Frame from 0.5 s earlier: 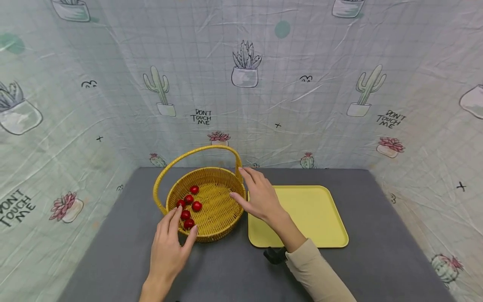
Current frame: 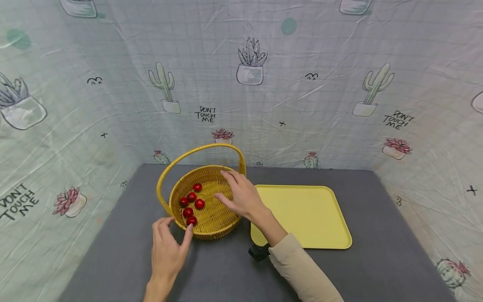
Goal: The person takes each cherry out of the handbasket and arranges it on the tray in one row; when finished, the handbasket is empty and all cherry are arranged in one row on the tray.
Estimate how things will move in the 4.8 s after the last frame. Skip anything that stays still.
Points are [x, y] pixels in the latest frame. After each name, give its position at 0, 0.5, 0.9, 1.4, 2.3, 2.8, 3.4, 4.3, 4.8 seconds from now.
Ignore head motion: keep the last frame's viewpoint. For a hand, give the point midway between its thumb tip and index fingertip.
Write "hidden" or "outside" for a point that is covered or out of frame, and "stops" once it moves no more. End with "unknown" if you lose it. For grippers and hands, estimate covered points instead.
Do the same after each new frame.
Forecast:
red cherry: [192, 221] [192, 221] [192, 221] [191, 219] [195, 218] [198, 213] [205, 203] [236, 190] [255, 188]
left hand: [180, 224] [175, 217] [173, 213] stops
right hand: [217, 184] [202, 195] [191, 209] [190, 222] [193, 222] [194, 216] [198, 208] [233, 191] [252, 190]

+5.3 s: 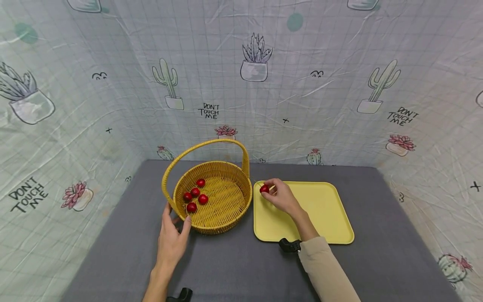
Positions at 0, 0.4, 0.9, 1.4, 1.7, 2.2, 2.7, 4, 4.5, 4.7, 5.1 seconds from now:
right hand: [262, 190] [262, 191] [261, 191] [262, 189] [262, 185] [252, 177] [234, 177] [197, 195] [190, 201] [186, 206] [186, 212]

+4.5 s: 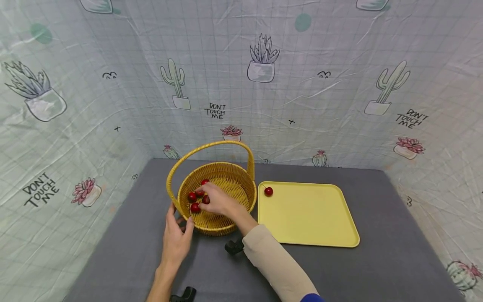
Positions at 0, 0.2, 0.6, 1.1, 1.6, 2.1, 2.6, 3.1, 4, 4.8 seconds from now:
red cherry: [195, 208] [195, 208] [195, 209] [197, 213] [200, 213] [205, 210] [214, 201] [230, 193] [265, 183] [282, 187]
right hand: [195, 200] [192, 204] [191, 211] [193, 214] [196, 215] [201, 211] [208, 204] [225, 195] [261, 185] [279, 189]

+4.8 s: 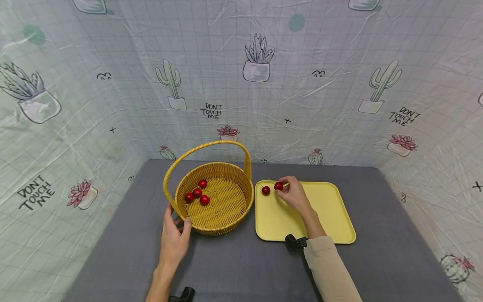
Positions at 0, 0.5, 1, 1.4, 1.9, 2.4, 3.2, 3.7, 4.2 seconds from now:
right hand: [276, 188] [277, 191] [277, 191] [278, 189] [273, 179] [259, 175] [225, 182] [214, 189] [205, 195]

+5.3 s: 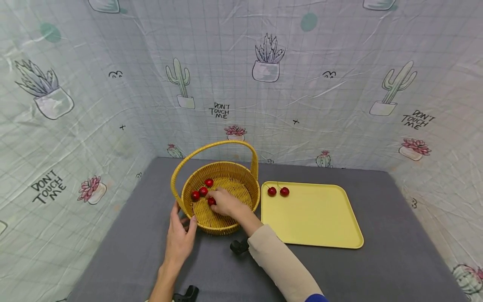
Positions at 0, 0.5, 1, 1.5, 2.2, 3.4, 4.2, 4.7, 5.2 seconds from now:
red cherry: [211, 201] [212, 199] [221, 194] [236, 189] [272, 186] [298, 193] stops
right hand: [206, 204] [205, 202] [217, 196] [232, 191] [269, 187] [296, 192] [297, 192] [297, 184] [285, 177]

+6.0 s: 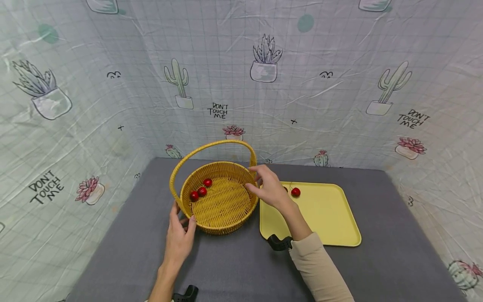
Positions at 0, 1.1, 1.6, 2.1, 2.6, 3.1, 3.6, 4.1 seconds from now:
red cherry: [194, 196] [194, 196] [194, 196] [194, 196] [196, 204] [197, 206] [200, 202] [205, 198]
right hand: [245, 178] [209, 192] [199, 195] [193, 200] [192, 207] [192, 208] [194, 206] [202, 201]

